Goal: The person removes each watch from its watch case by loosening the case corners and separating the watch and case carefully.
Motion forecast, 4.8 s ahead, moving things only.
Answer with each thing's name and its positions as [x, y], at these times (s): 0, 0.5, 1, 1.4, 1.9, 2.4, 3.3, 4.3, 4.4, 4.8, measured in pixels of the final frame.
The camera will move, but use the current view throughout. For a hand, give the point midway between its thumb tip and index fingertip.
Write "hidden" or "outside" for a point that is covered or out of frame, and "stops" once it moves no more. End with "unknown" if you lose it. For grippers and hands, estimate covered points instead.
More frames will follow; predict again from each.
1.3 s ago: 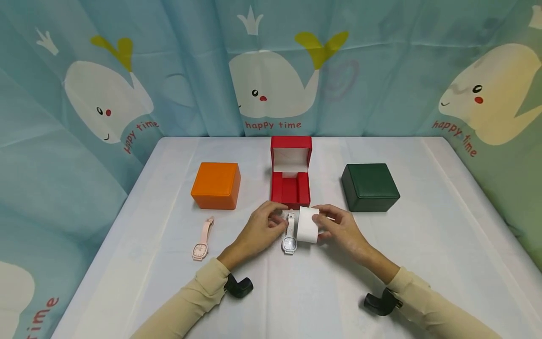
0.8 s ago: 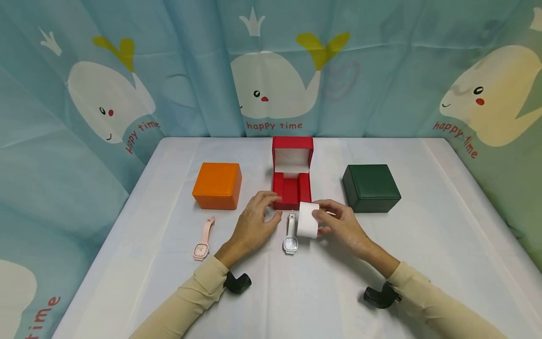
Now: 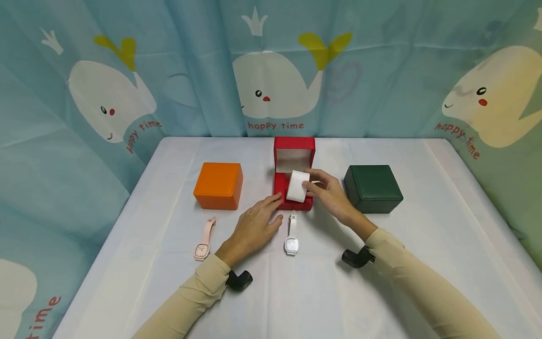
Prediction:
right hand: [303, 178] [299, 181] [296, 185] [296, 183] [295, 185] [296, 186] [294, 183] [293, 186] stops

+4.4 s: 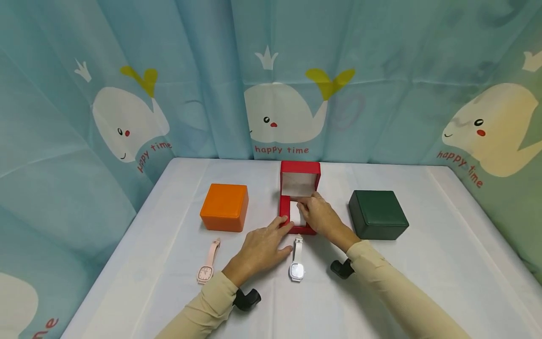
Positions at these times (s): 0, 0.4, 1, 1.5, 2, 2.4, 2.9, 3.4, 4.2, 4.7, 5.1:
right hand: [298, 206] [302, 209] [305, 231] [299, 261] [293, 264] [294, 270] [295, 266] [319, 182] [306, 165] [307, 170] [306, 178]

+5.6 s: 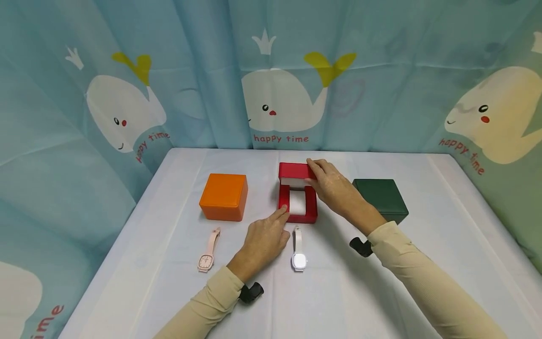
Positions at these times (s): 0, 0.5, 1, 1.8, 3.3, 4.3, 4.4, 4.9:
right hand: [306, 172] [307, 176] [307, 178] [308, 183] [307, 205] [306, 210] stops

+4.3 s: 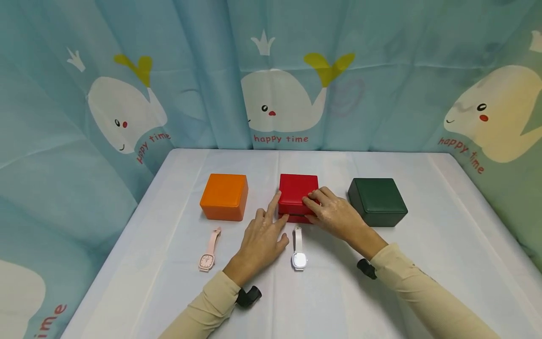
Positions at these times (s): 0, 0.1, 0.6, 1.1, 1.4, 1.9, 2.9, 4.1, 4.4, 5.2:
left hand: [286, 225] [286, 225] [286, 212] [288, 206] [288, 205] [288, 206] [348, 205] [362, 201] [362, 202] [361, 209]
right hand: [306, 209] [305, 209] [306, 211] [307, 210] [307, 209] [308, 211] [368, 193] [381, 200] stops

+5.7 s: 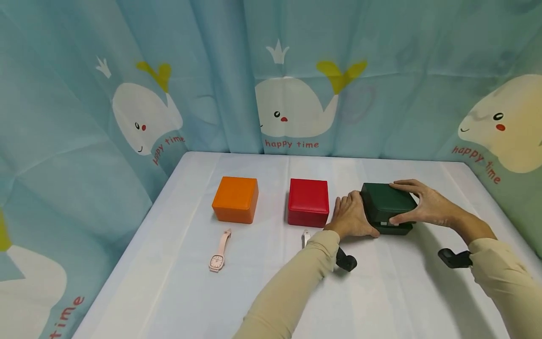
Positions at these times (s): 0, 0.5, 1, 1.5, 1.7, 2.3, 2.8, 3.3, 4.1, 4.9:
right hand: [391, 201] [392, 199] [392, 197] [392, 194] [392, 193] [395, 183] [399, 167] unknown

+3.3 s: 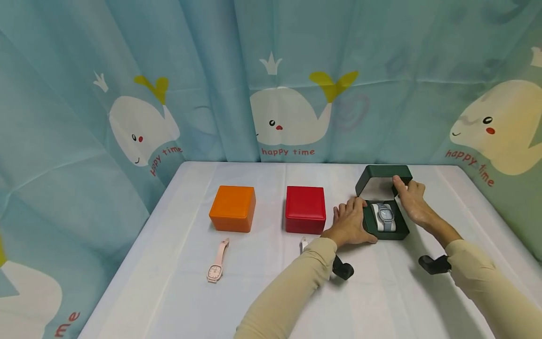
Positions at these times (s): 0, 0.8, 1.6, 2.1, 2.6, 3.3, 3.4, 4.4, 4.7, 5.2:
blue watch on white cushion: [384, 217] [383, 216] [384, 216] [384, 215] [386, 215] [390, 211] [390, 211] [382, 242] [378, 247] [377, 244]
left hand: [373, 224] [373, 224] [375, 222] [375, 222] [376, 222] [374, 222] [374, 222] [384, 240] [385, 250] [383, 246]

